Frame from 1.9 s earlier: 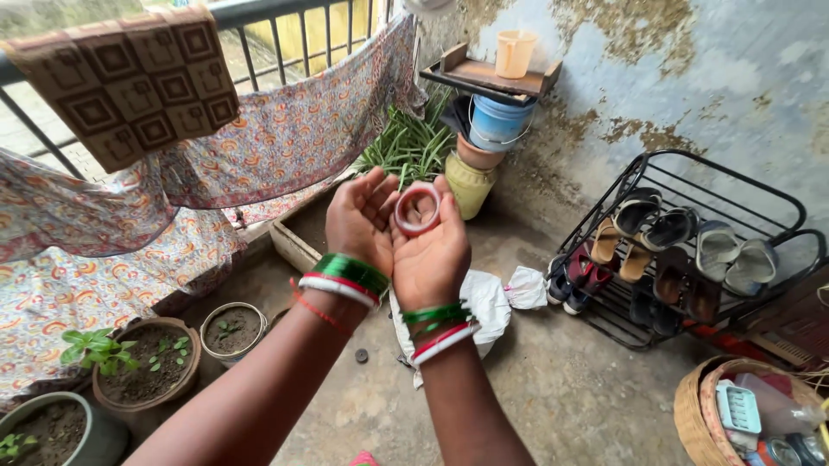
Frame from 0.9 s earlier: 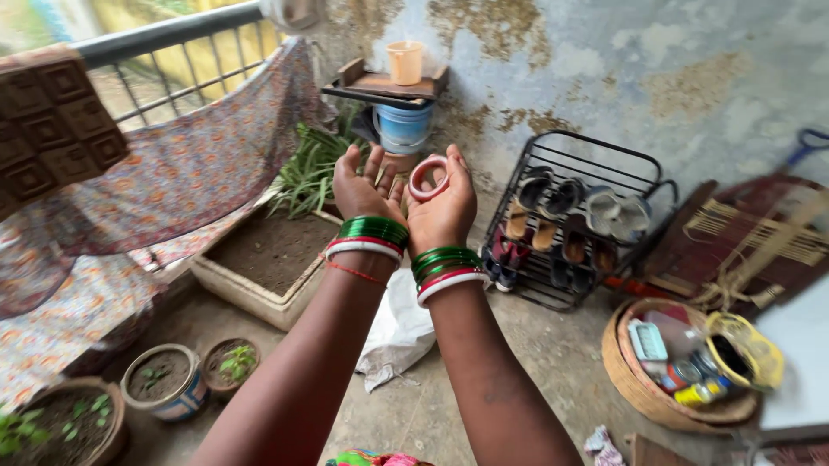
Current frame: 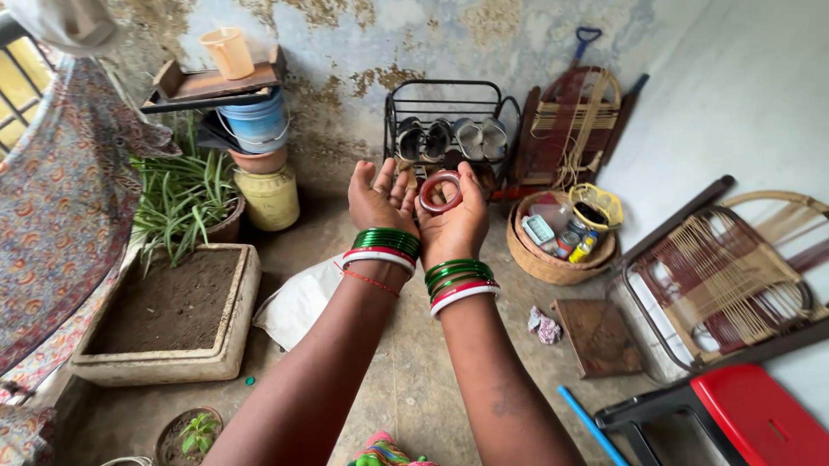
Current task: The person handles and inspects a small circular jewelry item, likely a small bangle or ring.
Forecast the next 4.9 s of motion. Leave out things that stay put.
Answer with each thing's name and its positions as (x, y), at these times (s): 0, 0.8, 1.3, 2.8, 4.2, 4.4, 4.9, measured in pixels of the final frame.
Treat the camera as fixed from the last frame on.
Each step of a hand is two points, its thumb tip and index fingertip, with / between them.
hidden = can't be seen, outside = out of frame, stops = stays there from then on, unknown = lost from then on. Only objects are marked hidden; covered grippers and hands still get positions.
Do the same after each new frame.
small reddish-brown bangle: (440, 192) (495, 163) (520, 152) (537, 102) (628, 81) (629, 70) (619, 67)
left hand: (361, 164)/(370, 162) (423, 137)/(430, 137) (455, 129)/(459, 131) (493, 72)/(496, 76) (599, 61)/(593, 68) (602, 53)/(598, 60) (595, 47)/(596, 56)
right hand: (470, 174)/(463, 162) (524, 149)/(514, 139) (547, 138)/(535, 129) (560, 91)/(557, 89) (652, 69)/(638, 74) (652, 59)/(636, 64) (640, 57)/(627, 62)

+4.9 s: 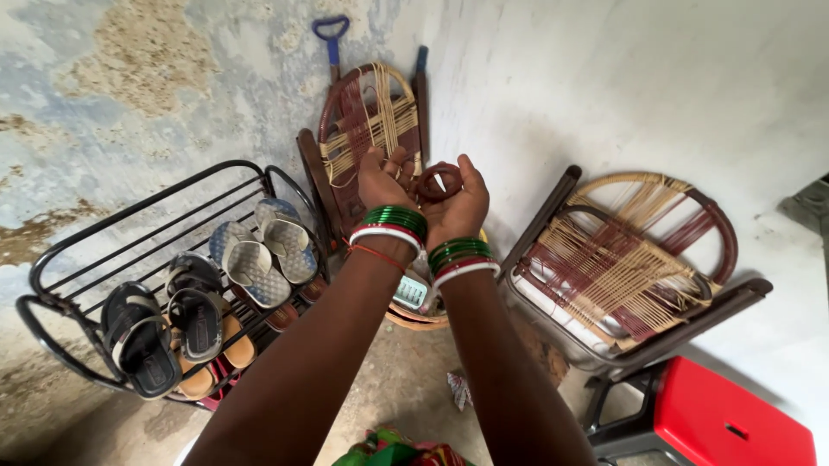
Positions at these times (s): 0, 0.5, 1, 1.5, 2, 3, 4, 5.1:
small reddish-brown bangle: (439, 183) (456, 157) (481, 103) (478, 98) (460, 90) (480, 104) (502, 107) (472, 174)
left hand: (373, 151)/(378, 149) (401, 128)/(403, 130) (434, 80)/(432, 86) (437, 74)/(433, 79) (422, 62)/(423, 70) (447, 68)/(453, 78) (473, 81)/(474, 88) (454, 158)/(456, 165)
right hand: (468, 159)/(448, 169) (482, 135)/(469, 144) (501, 87)/(494, 86) (496, 81)/(488, 82) (480, 76)/(476, 78) (501, 88)/(498, 90) (522, 94)/(513, 98) (489, 165)/(481, 165)

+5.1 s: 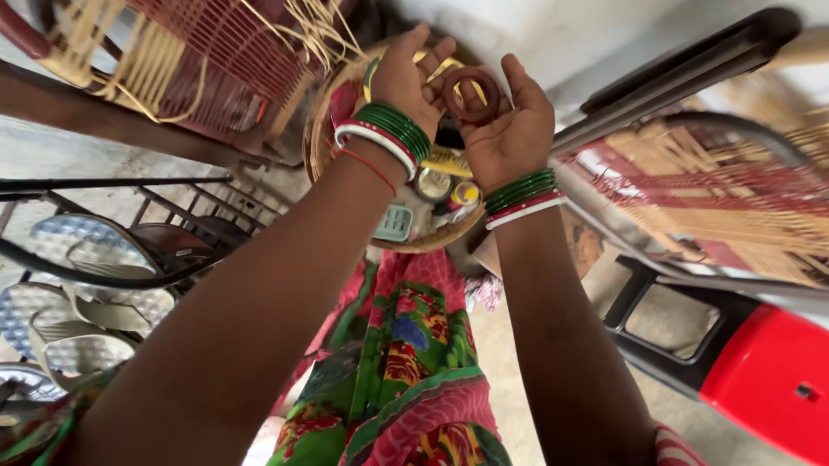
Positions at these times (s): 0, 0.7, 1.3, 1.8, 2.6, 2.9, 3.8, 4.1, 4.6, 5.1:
small reddish-brown bangle: (471, 95) (463, 130) (445, 133) (435, 129) hidden hidden hidden hidden hidden hidden
left hand: (416, 31)/(426, 33) (435, 89)/(449, 98) (425, 107)/(432, 114) (412, 112)/(425, 120) (404, 99)/(413, 98) (396, 89)/(405, 84) (446, 14)/outside outside outside unknown
right hand: (520, 67)/(497, 55) (491, 114)/(478, 110) (466, 121)/(460, 118) (461, 126)/(455, 123) (466, 120)/(457, 109) (471, 114)/(463, 99) (642, 66)/(615, 19) outside outside outside

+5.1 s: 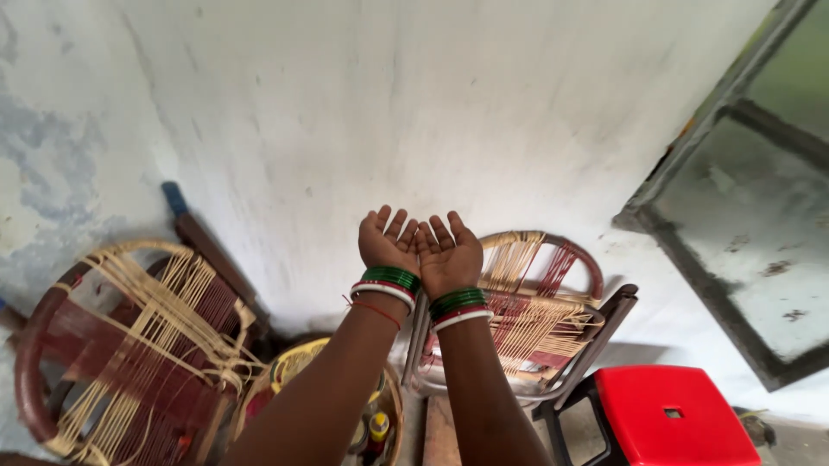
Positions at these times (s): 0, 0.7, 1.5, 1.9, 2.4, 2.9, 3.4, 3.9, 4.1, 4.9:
left hand: (370, 215)/(389, 207) (481, 244)/(501, 241) (756, 370)/(776, 372) outside outside outside outside unknown
right hand: (461, 226)/(450, 214) (584, 281)/(572, 265) outside outside outside outside unknown

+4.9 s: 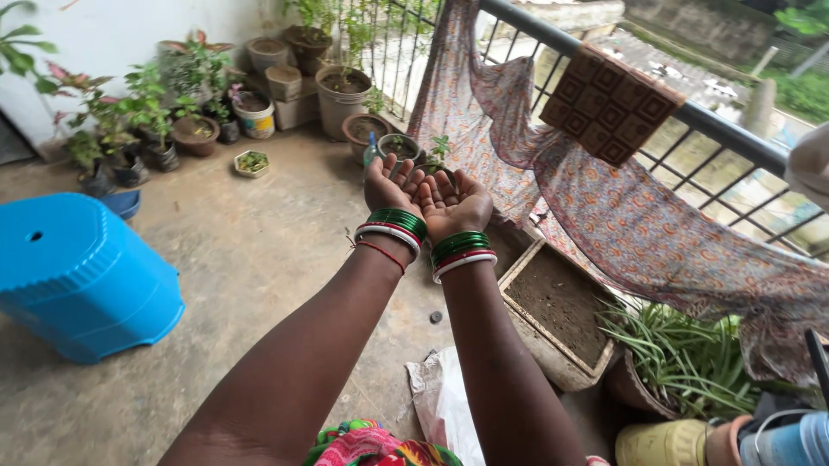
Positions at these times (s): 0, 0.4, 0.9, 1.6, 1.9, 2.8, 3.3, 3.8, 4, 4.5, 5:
left hand: (374, 158)/(394, 155) (363, 127)/(385, 127) (326, 110)/(351, 112) (360, 75)/(378, 78) (384, 53)/(400, 56) (436, 21)/(450, 29) (425, 15)/(438, 23) (447, 3)/(459, 11) (458, 6)/(471, 13) (504, 20)/(515, 27) (532, 20)/(542, 30)
right hand: (468, 177)/(456, 170) (455, 156)/(445, 149) (413, 142)/(406, 135) (432, 98)/(424, 96) (454, 74)/(446, 71) (487, 46)/(485, 47) (469, 41)/(468, 41) (490, 29)/(488, 29) (502, 30)/(500, 31) (541, 48)/(541, 48) (554, 47)/(558, 50)

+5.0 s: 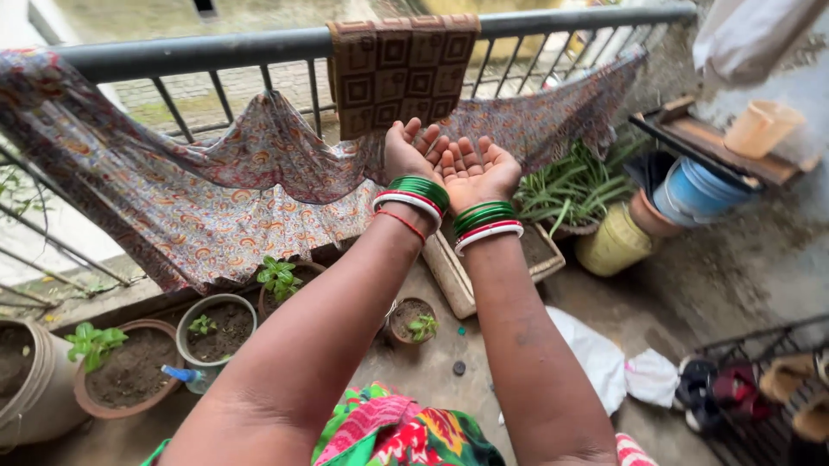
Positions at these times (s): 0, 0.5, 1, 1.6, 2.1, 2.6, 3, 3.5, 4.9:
left hand: (396, 121)/(417, 121) (436, 163)/(460, 164) (464, 175)/(488, 176) (480, 190)/(505, 192) (437, 184)/(465, 189) (428, 190)/(457, 197) (464, 207)/(493, 212) (442, 222)/(479, 225) (373, 264)/(389, 269)
right hand: (494, 145)/(483, 137) (536, 200)/(525, 189) (568, 217)/(554, 204) (583, 242)/(572, 228) (532, 243)/(522, 228) (521, 251)/(514, 236) (565, 273)/(556, 257) (552, 275)/(541, 259) (430, 296)/(423, 284)

